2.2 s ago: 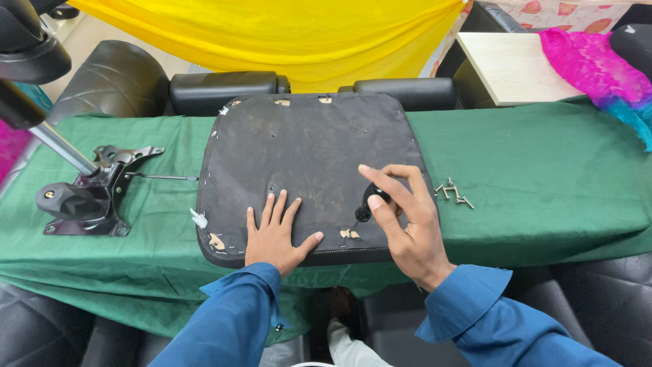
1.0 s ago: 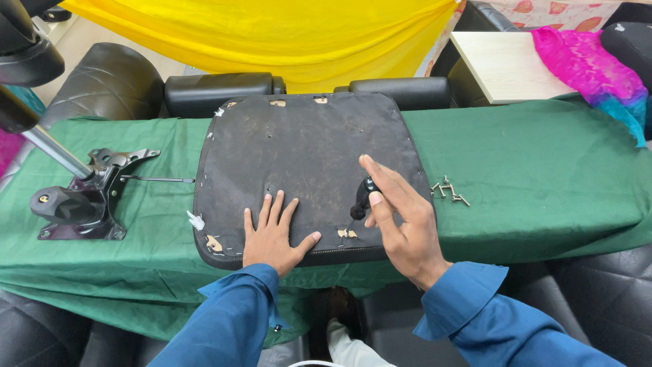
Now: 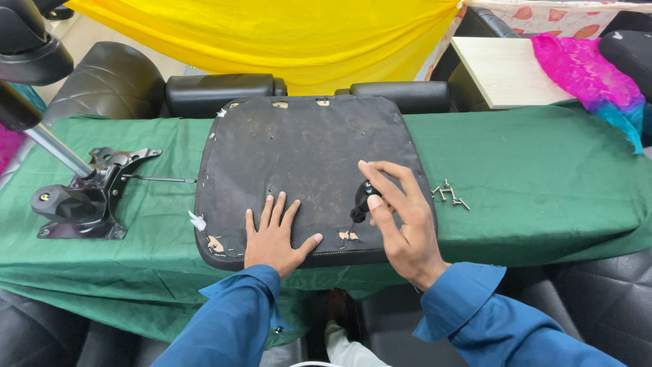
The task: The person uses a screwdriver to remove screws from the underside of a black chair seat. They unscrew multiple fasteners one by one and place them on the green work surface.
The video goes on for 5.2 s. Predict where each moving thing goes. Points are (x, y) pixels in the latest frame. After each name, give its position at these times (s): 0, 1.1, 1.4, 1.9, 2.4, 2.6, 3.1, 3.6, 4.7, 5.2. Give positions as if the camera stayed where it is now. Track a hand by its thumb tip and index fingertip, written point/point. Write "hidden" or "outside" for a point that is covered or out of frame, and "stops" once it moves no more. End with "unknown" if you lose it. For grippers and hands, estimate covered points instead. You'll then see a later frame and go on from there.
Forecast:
left hand: (319, 238)/(295, 200) (319, 237)/(294, 200) (344, 245)/(336, 217) (356, 242)/(350, 235) (357, 242)/(351, 233) (356, 241)/(351, 235) (357, 241)/(350, 235) (357, 242)/(350, 235) (340, 243)/(319, 201) (318, 237)/(292, 199)
right hand: (374, 200)/(363, 167) (379, 200)/(366, 170) (364, 197)/(362, 172) (382, 195)/(376, 158) (374, 193)/(365, 159) (360, 194)/(358, 166) (359, 193)/(356, 165) (366, 192)/(358, 166) (366, 193)/(360, 169) (359, 194)/(349, 171)

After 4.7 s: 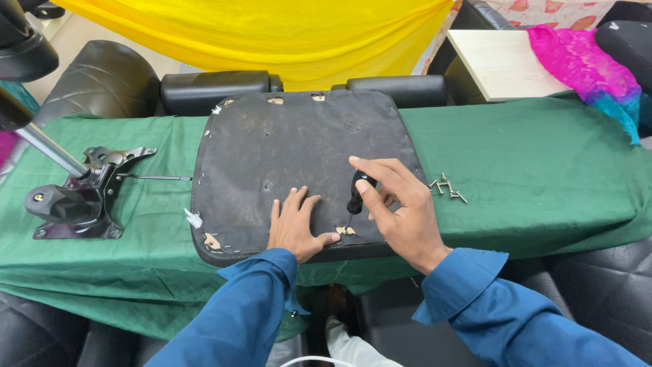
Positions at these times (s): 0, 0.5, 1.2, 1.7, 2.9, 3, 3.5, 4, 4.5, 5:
left hand: (336, 239)/(316, 197) (315, 233)/(289, 195) (315, 232)/(288, 196) (314, 233)/(288, 195) (312, 220)/(287, 204) stops
right hand: (361, 188)/(354, 163) (354, 189)/(344, 166) (351, 191)/(348, 166) (359, 188)/(353, 163) (356, 192)/(352, 172) (357, 195)/(351, 173) (354, 196)/(351, 175) (348, 196)/(342, 173) (370, 189)/(361, 158) (370, 189)/(357, 162)

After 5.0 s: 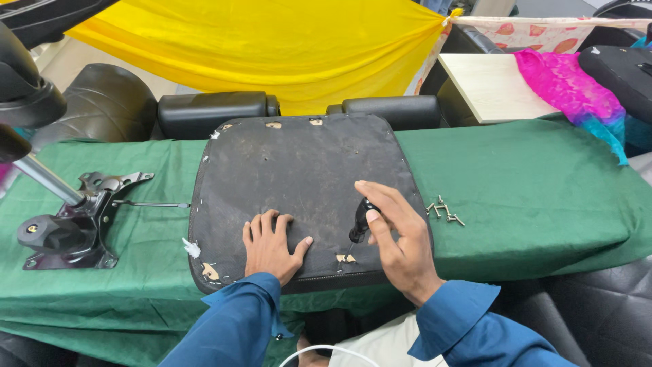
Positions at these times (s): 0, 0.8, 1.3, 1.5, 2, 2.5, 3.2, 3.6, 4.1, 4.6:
left hand: (309, 241)/(289, 220) (312, 242)/(292, 223) (312, 242)/(292, 223) (311, 241)/(291, 222) (313, 242)/(293, 224) (315, 242)/(294, 223) (346, 265)/(342, 256) stops
right hand: (372, 213)/(358, 186) (379, 212)/(368, 184) (379, 215)/(368, 186) (369, 214)/(363, 191) (369, 207)/(356, 181) (374, 205)/(361, 181) (367, 213)/(356, 182) (347, 217)/(348, 193) (347, 214)/(344, 192) (357, 216)/(355, 192)

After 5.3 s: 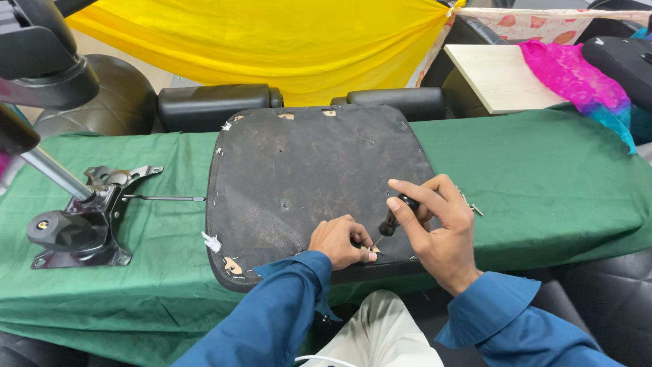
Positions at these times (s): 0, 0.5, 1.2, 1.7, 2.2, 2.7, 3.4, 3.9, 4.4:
left hand: (372, 260)/(368, 248) (374, 263)/(372, 249) (375, 261)/(369, 247) (375, 262)/(368, 249) (375, 259)/(366, 249) (375, 259)/(366, 248) (373, 259)/(360, 236) (365, 249)/(340, 208) (364, 249)/(340, 208)
right hand: (394, 203)/(395, 183) (400, 193)/(390, 182) (405, 201)/(397, 179) (408, 207)/(397, 174) (401, 207)/(389, 174) (407, 203)/(394, 173) (403, 208)/(395, 182) (415, 203)/(407, 173) (423, 202)/(408, 173)

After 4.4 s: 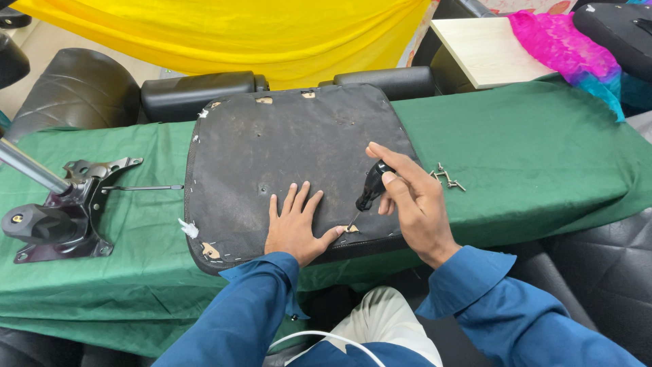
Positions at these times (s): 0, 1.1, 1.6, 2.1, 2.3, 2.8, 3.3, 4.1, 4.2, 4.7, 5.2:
right hand: (388, 177)/(372, 149) (378, 181)/(365, 152) (394, 179)/(377, 149) (395, 182)/(379, 153) (382, 184)/(373, 164) (379, 185)/(371, 162) (379, 182)/(369, 161) (384, 179)/(368, 155) stops

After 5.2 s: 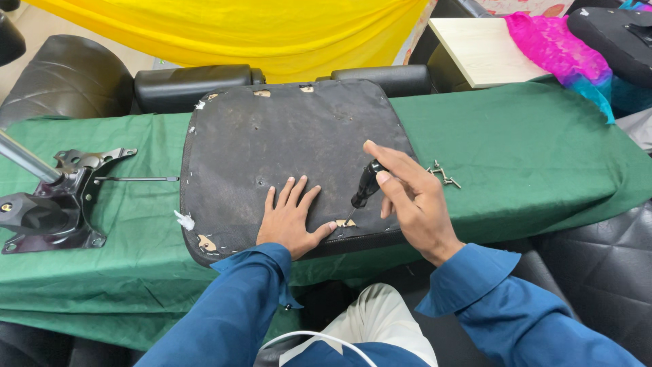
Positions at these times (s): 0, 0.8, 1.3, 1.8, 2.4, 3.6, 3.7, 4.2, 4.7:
right hand: (381, 176)/(368, 147) (368, 178)/(365, 152) (363, 181)/(362, 155) (373, 177)/(368, 155) (377, 180)/(374, 158) (378, 181)/(366, 153) (379, 182)/(369, 151) (389, 184)/(375, 151) (393, 187)/(381, 153)

